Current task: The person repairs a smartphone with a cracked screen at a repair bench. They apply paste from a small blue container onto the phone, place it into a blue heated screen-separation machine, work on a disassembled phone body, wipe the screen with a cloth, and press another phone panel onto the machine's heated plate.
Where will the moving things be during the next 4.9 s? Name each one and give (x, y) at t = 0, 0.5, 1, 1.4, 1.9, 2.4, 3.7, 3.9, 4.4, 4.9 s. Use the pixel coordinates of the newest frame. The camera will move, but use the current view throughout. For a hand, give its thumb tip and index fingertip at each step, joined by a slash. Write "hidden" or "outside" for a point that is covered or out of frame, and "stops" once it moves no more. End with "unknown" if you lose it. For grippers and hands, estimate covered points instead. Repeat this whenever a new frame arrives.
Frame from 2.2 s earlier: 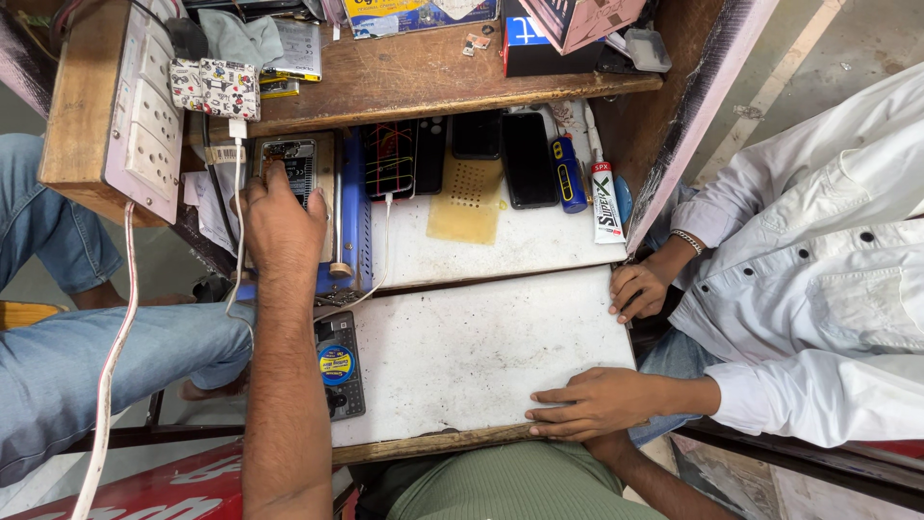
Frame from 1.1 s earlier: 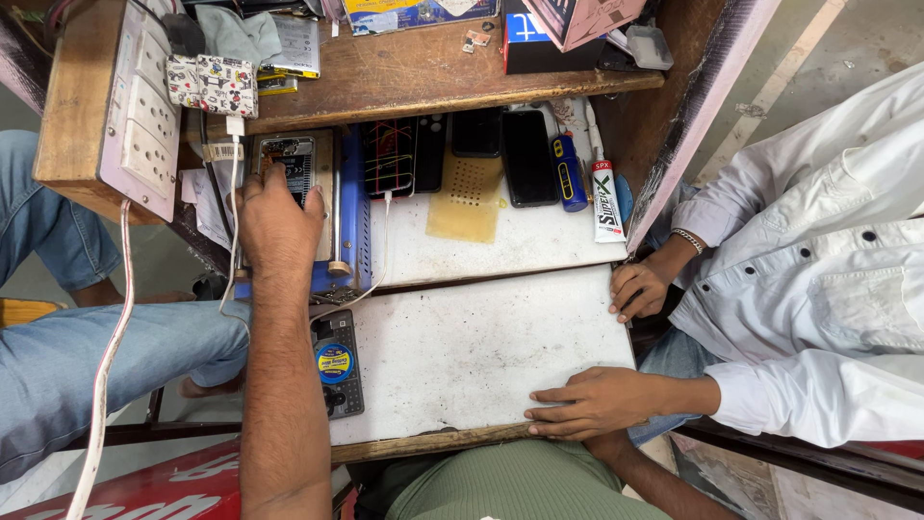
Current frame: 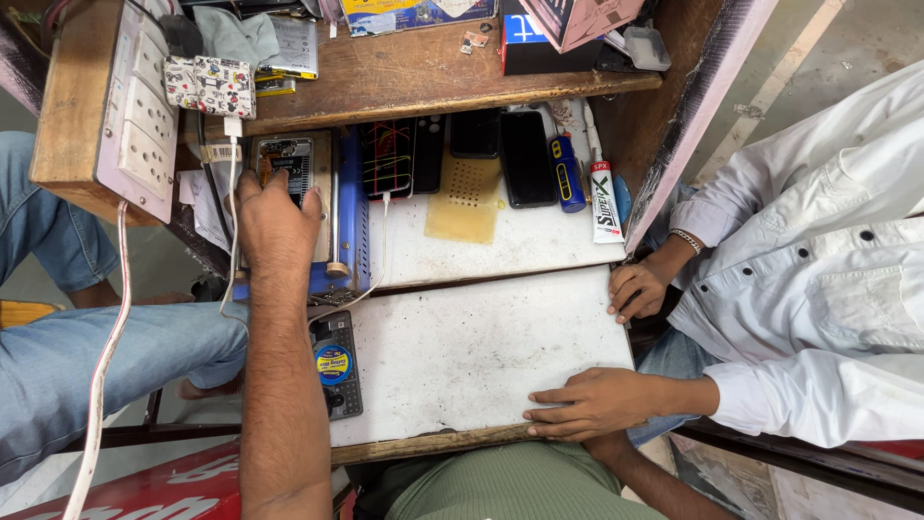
smartphone with cracked screen: (284, 179) (284, 179) (284, 179) (284, 179) (284, 179) (284, 179) (284, 179) (283, 177) (311, 167) (471, 297)
left hand: (320, 191)/(282, 173) (319, 192)/(284, 174) (319, 193)/(285, 175) (317, 195)/(284, 178) (317, 194)/(270, 158) (314, 191)/(264, 154) (312, 191)/(285, 168) (317, 190)/(285, 170) (335, 192)/(304, 163) (459, 286)/(467, 263)
right hand: (534, 404)/(548, 353) (536, 404)/(528, 368) (532, 412)/(548, 350) (537, 404)/(555, 347) (535, 404)/(538, 359) (538, 405)/(530, 371) (542, 397)/(541, 360) (542, 398)/(541, 361) (541, 395)/(550, 355) (550, 408)/(540, 387)

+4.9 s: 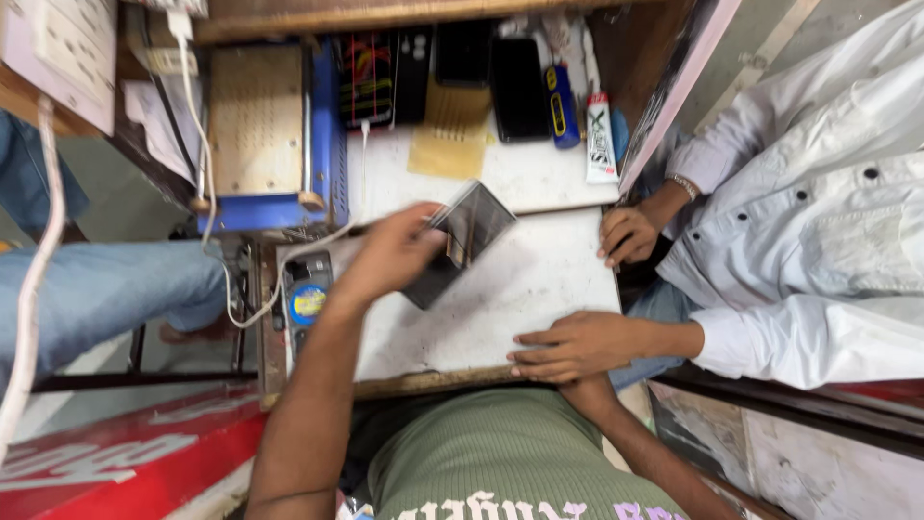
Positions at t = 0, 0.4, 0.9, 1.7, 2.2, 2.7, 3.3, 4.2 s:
smartphone with cracked screen: (458, 244) (490, 294) stops
small round blue container with yellow label: (308, 305) (308, 305) (315, 313) (418, 316) (453, 293) (406, 303) (404, 274) (414, 267)
left hand: (446, 235)/(455, 212) (473, 281)/(470, 260) (331, 317)/(295, 295) (426, 330)/(427, 307) (460, 306)/(457, 285) (415, 310)/(416, 285) (426, 285)/(414, 267) (427, 293)/(444, 271)
right hand: (536, 360)/(526, 340) (574, 433)/(556, 414) (557, 359)/(545, 370) (589, 322)/(579, 346) (496, 339)/(489, 361) (664, 262)/(643, 286) (568, 275)/(587, 276) (557, 270)/(572, 269)

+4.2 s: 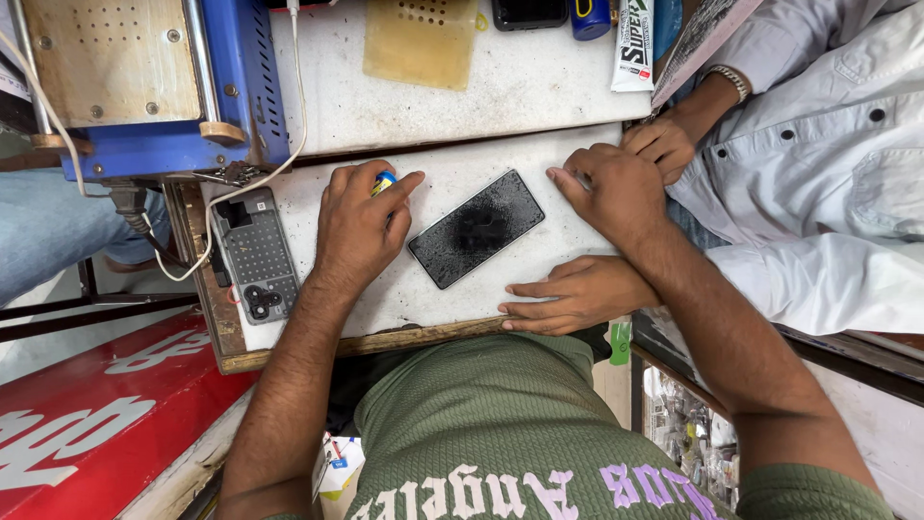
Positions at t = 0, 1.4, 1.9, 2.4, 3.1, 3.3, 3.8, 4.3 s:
small round blue container with yellow label: (380, 183) (385, 186) (394, 184) (396, 189) (347, 209) (333, 233) (302, 214) (298, 221)
left hand: (400, 205)/(419, 179) (409, 207)/(417, 181) (412, 207)/(422, 179) (400, 219)/(411, 179) (366, 211)/(359, 196) (361, 241)/(344, 215) (325, 234)/(338, 204) (325, 231)/(330, 207)
right hand: (553, 176)/(570, 174) (557, 184)/(578, 191) (571, 197)/(591, 204) (586, 214)/(605, 222) (488, 283)/(436, 275) (489, 277)/(432, 279) stops

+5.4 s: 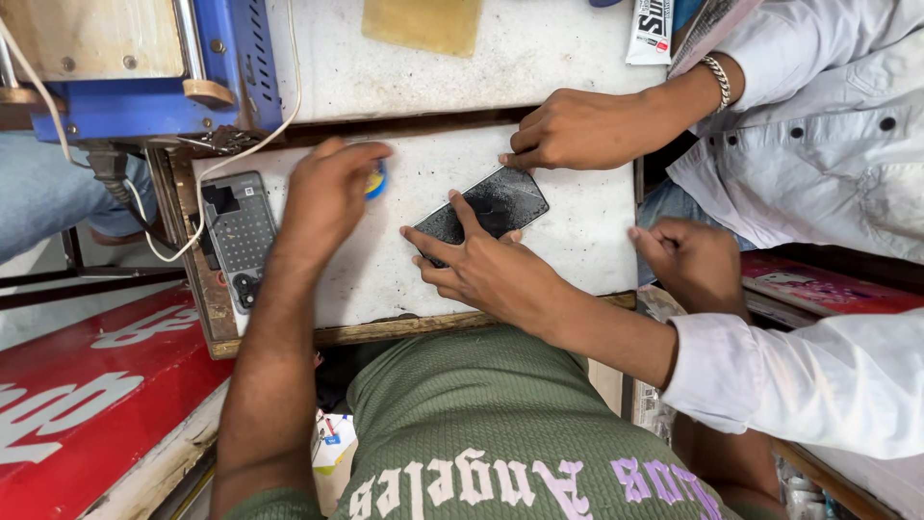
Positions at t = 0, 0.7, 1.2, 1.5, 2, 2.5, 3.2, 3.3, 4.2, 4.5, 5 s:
small round blue container with yellow label: (370, 179) (359, 179) (385, 179) (280, 195) (321, 195) (196, 236) (367, 201) (356, 204) (240, 276) (289, 251) (315, 238)
left hand: (372, 170)/(386, 155) (389, 181)/(375, 166) (406, 180)/(389, 168) (321, 196)/(300, 191) (349, 186)/(350, 175) (210, 214)/(203, 209) (393, 189)/(388, 186) (378, 187)/(373, 186) (243, 255)/(239, 251) (302, 227)/(293, 227) (331, 220)/(324, 220)
right hand: (488, 265)/(431, 267) (496, 257)/(427, 264) (506, 259)/(433, 267) (490, 252)/(435, 251) (484, 257)/(433, 260) (487, 249)/(431, 262) stops

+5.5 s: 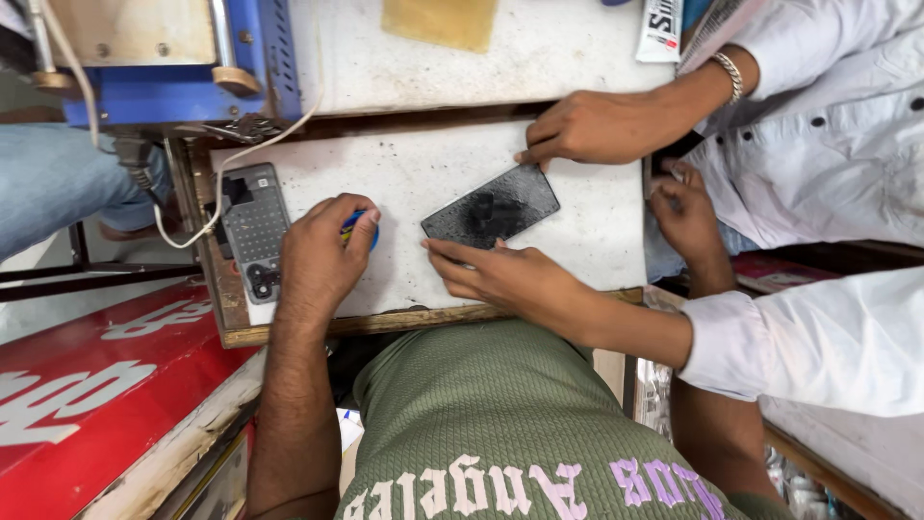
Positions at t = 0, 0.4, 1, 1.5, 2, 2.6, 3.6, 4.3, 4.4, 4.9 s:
smartphone with cracked screen: (489, 212) (489, 212) (489, 212) (489, 212) (489, 212) (489, 212) (496, 214) (508, 224) stops
small round blue container with yellow label: (360, 228) (379, 234) (383, 247) (390, 244) (436, 250) (476, 311) (424, 252) (403, 246) (391, 234) (381, 199)
left hand: (377, 215)/(370, 213) (395, 217)/(388, 209) (398, 230)/(395, 223) (407, 225)/(408, 222) (453, 239)/(450, 234) (483, 320)/(486, 304) (448, 242)/(439, 213) (413, 241)/(423, 230) (399, 224)/(408, 212) (408, 206)/(416, 193)
right hand: (514, 241)/(459, 254) (581, 123)/(561, 86) (672, 178)/(679, 163) (678, 199)/(681, 187) (549, 267)/(556, 220) (495, 330)/(487, 317) (577, 232)/(569, 241) (553, 210)/(563, 202) (545, 212)/(561, 202) (516, 166)/(548, 173)

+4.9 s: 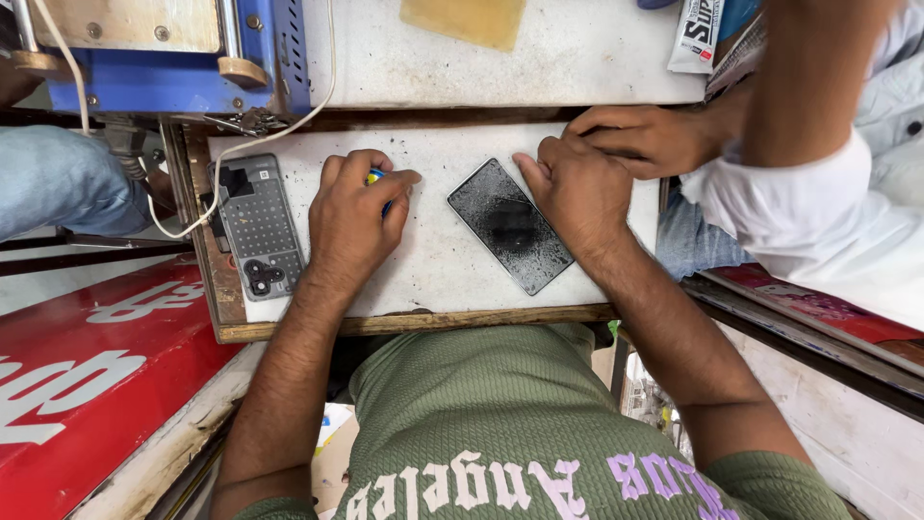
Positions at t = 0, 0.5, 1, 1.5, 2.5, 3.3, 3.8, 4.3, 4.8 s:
smartphone with cracked screen: (510, 227) (510, 227) (510, 227) (510, 227) (510, 227) (505, 257) (518, 284) (528, 287) (543, 288)
small round blue container with yellow label: (378, 189) (362, 212) (392, 229) (381, 212) hidden (377, 221) stops
light grey cloth: hidden hidden hidden (586, 289) (564, 261) (551, 284) (591, 314) (604, 314) (621, 310)
left hand: (405, 196)/(414, 183) (394, 198)/(388, 178) (421, 235)/(412, 211) (410, 226)/(417, 205) (424, 208)/(418, 177) (469, 233)/(469, 197) (473, 264)/(478, 220) (484, 269)/(490, 224) (490, 281)/(499, 234)
right hand: (518, 161)/(552, 170) (582, 195)/(604, 207) (715, 217)/(720, 214) (691, 271)/(704, 265) (589, 242)/(604, 216) (564, 272)/(546, 240) (591, 300)/(569, 266) (599, 304)/(583, 266) (611, 307)/(599, 264)

